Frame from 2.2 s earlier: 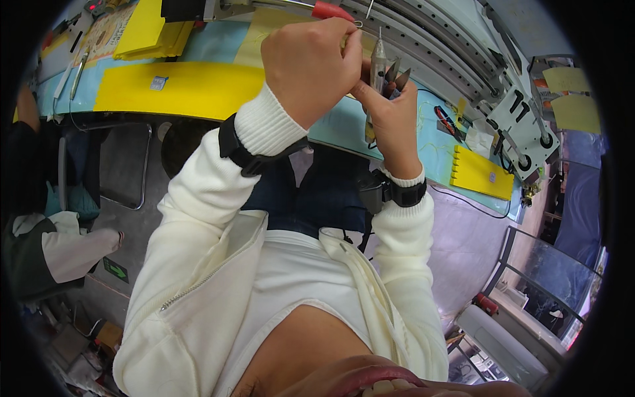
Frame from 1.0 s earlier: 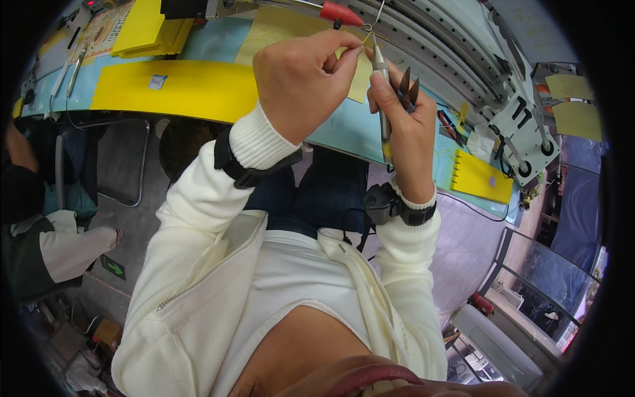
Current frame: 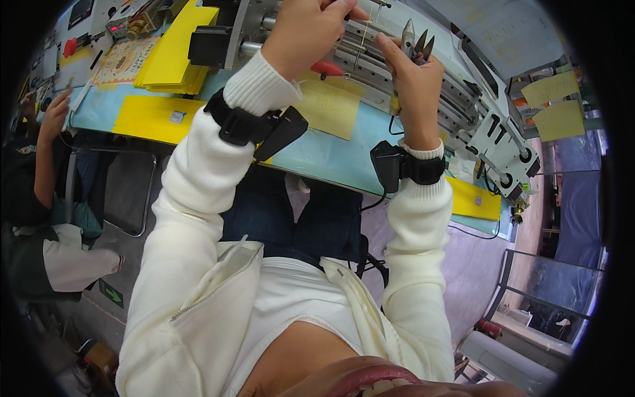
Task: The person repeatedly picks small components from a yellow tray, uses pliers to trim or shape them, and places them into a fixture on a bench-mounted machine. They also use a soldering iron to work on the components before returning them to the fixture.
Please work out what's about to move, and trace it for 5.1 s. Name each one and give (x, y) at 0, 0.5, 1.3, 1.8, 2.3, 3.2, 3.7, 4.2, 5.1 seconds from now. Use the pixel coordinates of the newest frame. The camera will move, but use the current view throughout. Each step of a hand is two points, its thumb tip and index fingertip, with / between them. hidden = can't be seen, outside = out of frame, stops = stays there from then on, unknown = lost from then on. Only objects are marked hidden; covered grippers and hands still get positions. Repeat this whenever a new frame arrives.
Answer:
silver soldering pen with yellow end: (402, 65) (378, 63) (387, 87) (386, 84) (389, 122) (352, 141) stops
small dark thread snips: (422, 50) (403, 45) (402, 67) (406, 64) (408, 116) (375, 107) (378, 111) (372, 100) (368, 95)
left hand: (348, 24)/(347, 34) (365, 49)/(360, 49) (361, 33)/(357, 27) (361, 34)/(357, 28) (347, 46)/(348, 32) (343, 96)/(339, 90) (345, 105)/(344, 102) (353, 83)/(348, 77) (350, 79)/(344, 76)
right hand: (381, 41)/(380, 44) (364, 33)/(359, 26) (374, 56)/(369, 56) (372, 55)/(366, 42) (375, 109)/(373, 84) (368, 109)/(371, 85) (370, 110)/(374, 87) (368, 103)/(365, 84) (367, 100)/(362, 79)

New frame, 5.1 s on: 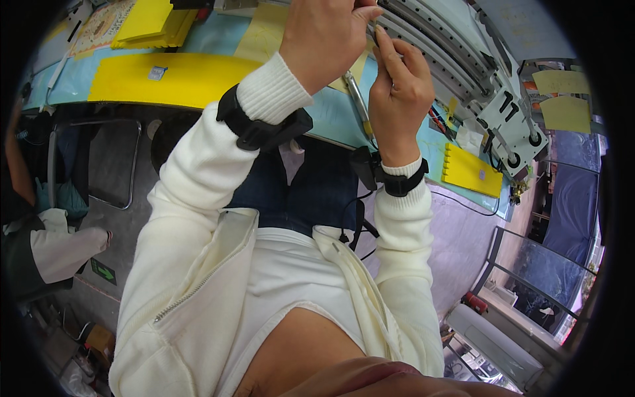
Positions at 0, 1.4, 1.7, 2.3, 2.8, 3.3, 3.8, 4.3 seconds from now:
small dark thread snips: (382, 48) (414, 0) outside (484, 75) (498, 175) (498, 157) (501, 173) (501, 175)
left hand: (364, 26)/(357, 23) outside outside unknown
right hand: (380, 54)/(376, 30) outside outside (462, 53)/(488, 41) (494, 155)/(517, 163) (493, 153)/(516, 146) (495, 150)/(517, 155) (491, 154)/(512, 160)

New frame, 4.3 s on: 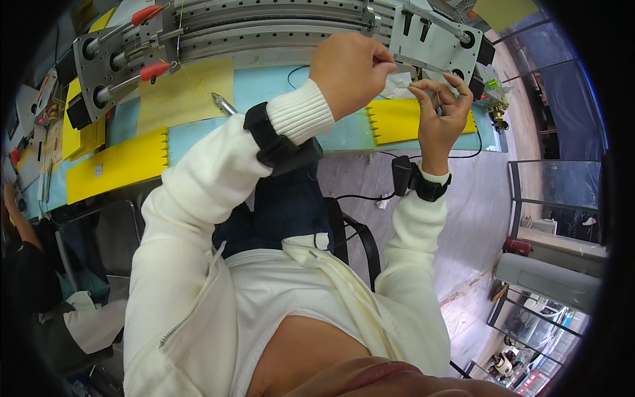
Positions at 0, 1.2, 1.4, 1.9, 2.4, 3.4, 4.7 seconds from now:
small dark thread snips: (438, 102) (303, 119) (268, 95) (228, 47) (160, 165) (113, 179) (136, 172)
thin yellow thread: (402, 77) (258, 130) (230, 134) (186, 108) (145, 142) (99, 195) hidden
left hand: (390, 67)/(383, 62) (243, 132)/(253, 134) (216, 137)/(214, 135) (173, 155)/(171, 154) (96, 191)/(98, 191) (96, 200)/(103, 199) (87, 196)/(88, 197)
right hand: (413, 85)/(442, 77) (262, 124)/(276, 62) (228, 131)/(237, 75) (203, 59)/(206, 32) (159, 180)/(148, 170) (109, 187)/(90, 173) (135, 176)/(121, 170)

